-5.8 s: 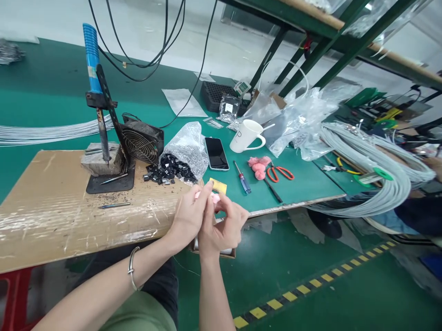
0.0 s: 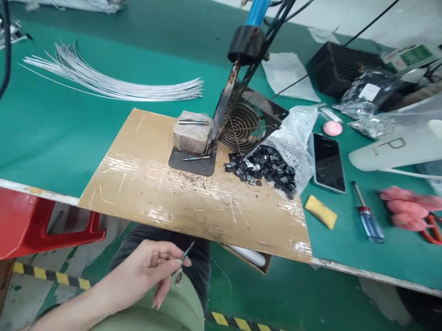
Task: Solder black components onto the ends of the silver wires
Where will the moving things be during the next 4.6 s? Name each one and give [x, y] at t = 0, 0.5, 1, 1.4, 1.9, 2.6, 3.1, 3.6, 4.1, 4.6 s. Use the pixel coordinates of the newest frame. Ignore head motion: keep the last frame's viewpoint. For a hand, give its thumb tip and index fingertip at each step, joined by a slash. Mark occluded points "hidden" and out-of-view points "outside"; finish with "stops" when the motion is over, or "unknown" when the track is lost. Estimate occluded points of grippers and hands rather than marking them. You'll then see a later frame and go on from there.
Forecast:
metal soldering iron tip: [185, 255] [188, 232] [189, 231] [191, 235] [191, 235] [192, 234] [190, 235] [191, 233] [192, 234] [190, 237]
flat metal file: [327, 245] [226, 245] [207, 246] [204, 241] [202, 243] [201, 237] [202, 246] [198, 227] [196, 225] [201, 245]
left hand: [188, 256]/[189, 270] [193, 236]/[186, 263] [189, 232]/[172, 274] [185, 241]/[175, 273] [185, 237]/[174, 272] [185, 238]/[174, 271] [186, 239]/[174, 270] [185, 239]/[174, 269] [185, 239]/[174, 269] [185, 244]/[172, 271]

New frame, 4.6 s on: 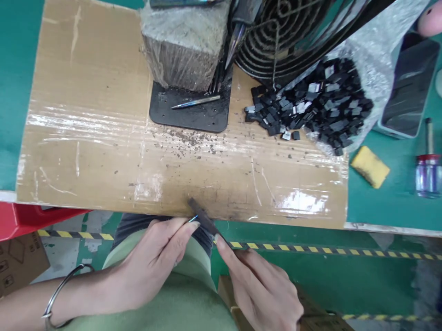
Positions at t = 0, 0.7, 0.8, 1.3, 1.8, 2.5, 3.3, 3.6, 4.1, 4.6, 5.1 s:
flat metal file: [208, 223] [202, 207] [209, 224] [203, 215] [198, 194] [205, 209] [204, 207] [210, 224] [202, 200] [203, 201] [211, 227]
left hand: [187, 226]/[176, 258] [190, 224]/[178, 256] [191, 225]/[180, 255] [192, 225]/[179, 256] [192, 225]/[178, 253] [188, 225]/[177, 254] [190, 225]/[181, 251] [193, 225]/[183, 253] [193, 222]/[179, 257] [193, 222]/[179, 251] [193, 225]/[185, 250]
right hand: [237, 249]/[225, 232] [235, 245]/[223, 228] [239, 251]/[225, 236] [237, 248]/[221, 230] [226, 236]/[218, 215] [236, 245]/[225, 228] [234, 244]/[227, 229] [237, 251]/[224, 234] [233, 240]/[226, 227] [232, 242]/[224, 229] [237, 253]/[224, 237]

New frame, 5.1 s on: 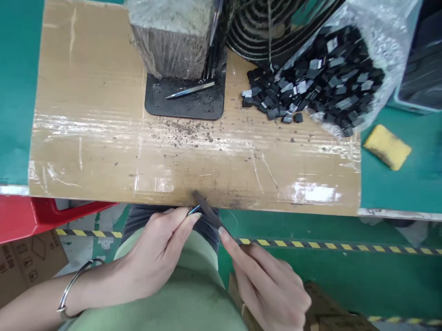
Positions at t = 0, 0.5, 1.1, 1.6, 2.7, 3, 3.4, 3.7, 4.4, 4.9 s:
flat metal file: [212, 216] [209, 207] [201, 187] [211, 221] [203, 190] [202, 192] [202, 189] [215, 213] [221, 197] [200, 196]
left hand: [194, 215]/[187, 240] [193, 215]/[186, 239] [193, 214]/[183, 239] [192, 212]/[184, 244] [192, 209]/[184, 242] [192, 213]/[185, 239] [193, 209]/[182, 242] [194, 215]/[184, 244] [191, 208]/[179, 242] [192, 209]/[177, 247]
right hand: [240, 242]/[223, 223] [239, 239]/[226, 221] [227, 221]/[213, 197] [241, 250]/[225, 233] [233, 230]/[222, 212] [234, 231]/[222, 214] [234, 229]/[217, 208] [244, 243]/[226, 222] [247, 232]/[236, 220] [237, 231]/[216, 209]

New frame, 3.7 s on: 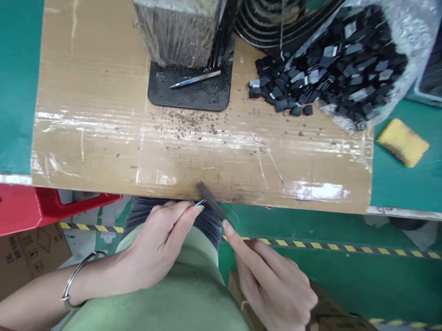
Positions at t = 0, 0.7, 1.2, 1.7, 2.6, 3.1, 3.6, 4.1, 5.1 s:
flat metal file: [216, 208] [223, 192] [202, 190] [211, 210] [206, 193] [197, 178] [203, 198] [215, 212] [199, 178]
left hand: [196, 209]/[184, 238] [192, 203]/[179, 236] [193, 203]/[177, 241] [192, 204]/[177, 236] [190, 207]/[179, 233] [191, 206]/[178, 233] [188, 208]/[181, 231] [191, 209]/[180, 233] [194, 202]/[174, 236]
right hand: [246, 239]/[228, 217] [249, 228]/[238, 214] [238, 227]/[218, 203] [242, 239]/[224, 219] [236, 228]/[219, 207] [231, 221]/[213, 198] [236, 231]/[212, 210] [243, 239]/[231, 223] [229, 219]/[228, 204]

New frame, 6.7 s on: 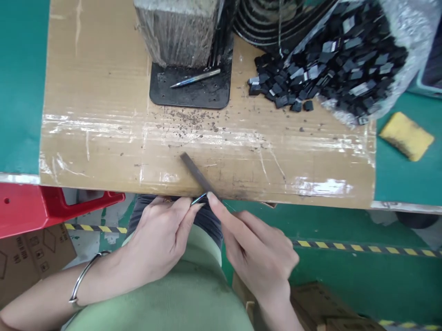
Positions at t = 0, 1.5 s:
flat metal file: [200, 179] [219, 211]
right hand: [231, 220]/[215, 195] [243, 233]/[233, 220]

